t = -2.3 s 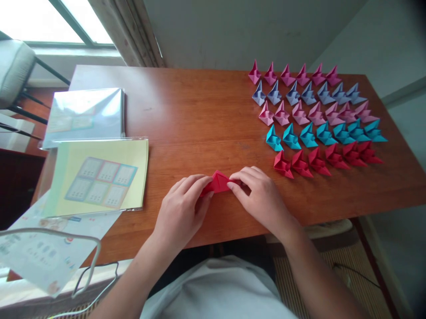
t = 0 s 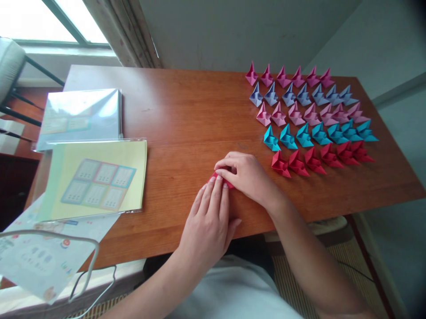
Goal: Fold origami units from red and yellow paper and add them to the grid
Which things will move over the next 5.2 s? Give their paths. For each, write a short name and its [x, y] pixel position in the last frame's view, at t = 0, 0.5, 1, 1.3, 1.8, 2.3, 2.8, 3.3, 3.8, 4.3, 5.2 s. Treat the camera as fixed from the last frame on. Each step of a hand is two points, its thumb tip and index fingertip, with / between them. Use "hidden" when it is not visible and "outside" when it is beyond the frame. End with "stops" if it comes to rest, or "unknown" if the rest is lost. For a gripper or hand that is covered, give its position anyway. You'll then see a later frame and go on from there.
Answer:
left hand: [236, 218]/[227, 185] [237, 218]/[227, 185] [226, 218]/[231, 202] [201, 192]/[201, 192] [236, 218]/[227, 186] [239, 219]/[227, 185] [237, 218]/[228, 186] [236, 218]/[228, 186] [234, 218]/[228, 186] [235, 218]/[228, 186] [238, 215]/[228, 183]
right hand: [219, 169]/[215, 174] [219, 169]/[216, 173] [217, 170]/[215, 174] [217, 170]/[215, 174] [219, 170]/[215, 175] [219, 169]/[215, 175] [232, 175]/[228, 177] [227, 175]/[223, 177] [226, 174]/[221, 175] [224, 172]/[216, 176] [219, 168]/[222, 172]

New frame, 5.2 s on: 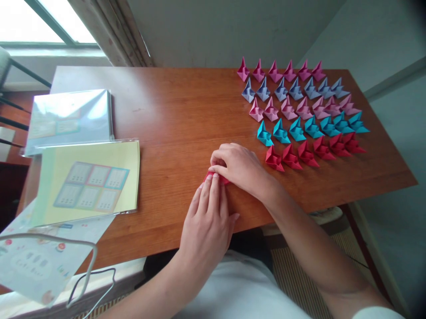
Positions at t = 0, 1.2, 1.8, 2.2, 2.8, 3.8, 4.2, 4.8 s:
red folded origami paper: [213, 176] [214, 175] [218, 178] [214, 182] [215, 181] [218, 189] [223, 180] [217, 172]
left hand: [233, 211]/[222, 180] [254, 221]/[233, 180] [232, 234]/[220, 187] [206, 234]/[198, 199] [205, 192]/[206, 185] [219, 184]/[213, 184] [222, 177]/[217, 182] [209, 173]/[207, 174]
right hand: [213, 166]/[216, 169] [218, 164]/[217, 169] [243, 194]/[229, 181] [242, 190]/[229, 183] [224, 179]/[225, 179] [225, 183]/[229, 170] [228, 176]/[225, 181] [216, 185]/[214, 189]

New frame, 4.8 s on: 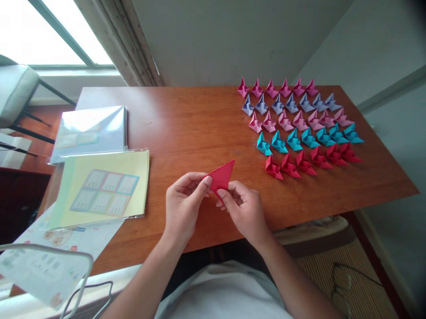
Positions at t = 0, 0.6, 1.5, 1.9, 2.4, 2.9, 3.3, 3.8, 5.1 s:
red folded origami paper: [220, 179] [221, 180] [232, 183] [220, 189] [221, 189] [221, 188] [222, 191] [229, 190] [233, 188]
left hand: [212, 180]/[211, 180] [214, 181]/[212, 176] [229, 198]/[232, 175] [216, 194]/[221, 175] [216, 193]/[221, 173] [226, 192]/[216, 169] [228, 198]/[224, 183] [231, 198]/[227, 183] [233, 199]/[229, 190]
right hand: [219, 192]/[217, 195] [233, 182]/[227, 181] [234, 184]/[225, 177] [230, 195]/[219, 178] [237, 192]/[222, 188] [238, 188]/[232, 180] [229, 186]/[225, 182] [235, 179]/[235, 183] [237, 181]/[237, 178]

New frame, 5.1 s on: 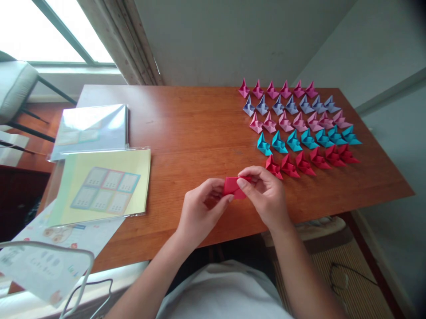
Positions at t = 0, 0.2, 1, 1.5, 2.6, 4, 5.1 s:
red folded origami paper: [234, 187] [235, 188] [238, 193] [228, 179] [227, 184] [226, 189] [225, 192]
left hand: [234, 197]/[230, 189] [232, 195]/[229, 186] [234, 197]/[229, 198] [228, 188]/[224, 189] [234, 196]/[233, 194] [229, 188]/[226, 196] [226, 187]/[224, 198]
right hand: [238, 180]/[238, 177] [241, 180]/[236, 179] [234, 179]/[236, 187] [258, 166]/[239, 175] [233, 175]/[231, 181] [225, 177]/[223, 183] [221, 176]/[222, 182]

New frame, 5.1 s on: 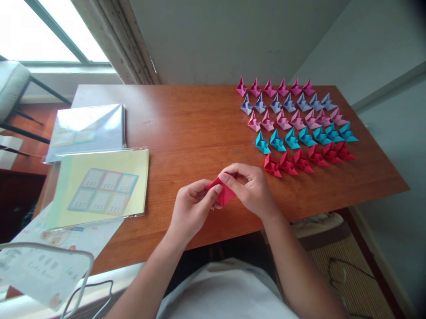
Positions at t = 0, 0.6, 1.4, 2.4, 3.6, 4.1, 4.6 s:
left hand: [225, 186]/[224, 197] [223, 187]/[222, 187] [213, 200]/[221, 194] [214, 203]/[221, 196] [211, 187]/[213, 183] [212, 188]/[215, 184] [213, 191]/[217, 181]
right hand: [220, 175]/[221, 182] [226, 182]/[227, 188] [221, 183]/[220, 184] [224, 200]/[223, 199] [222, 184]/[223, 189] [221, 184]/[222, 187] [225, 189]/[219, 191]

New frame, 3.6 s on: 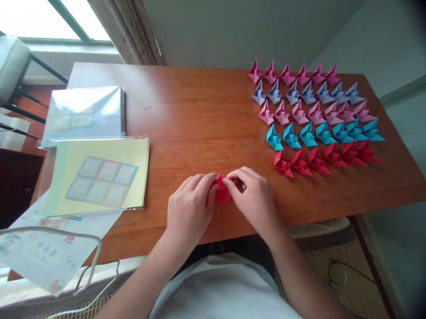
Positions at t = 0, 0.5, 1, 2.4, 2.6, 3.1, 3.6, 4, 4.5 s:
left hand: [215, 184]/[217, 179] [215, 184]/[219, 180] [216, 187]/[222, 177] [214, 187]/[212, 190] [211, 189]/[210, 192] [212, 189]/[210, 190] [208, 188]/[210, 192] [213, 187]/[209, 190] [214, 190]/[203, 186]
right hand: [226, 180]/[227, 185] [226, 180]/[226, 183] [230, 186]/[223, 188] [249, 201]/[234, 187] [248, 200]/[233, 187] [238, 196]/[230, 188] [233, 197]/[221, 188] stops

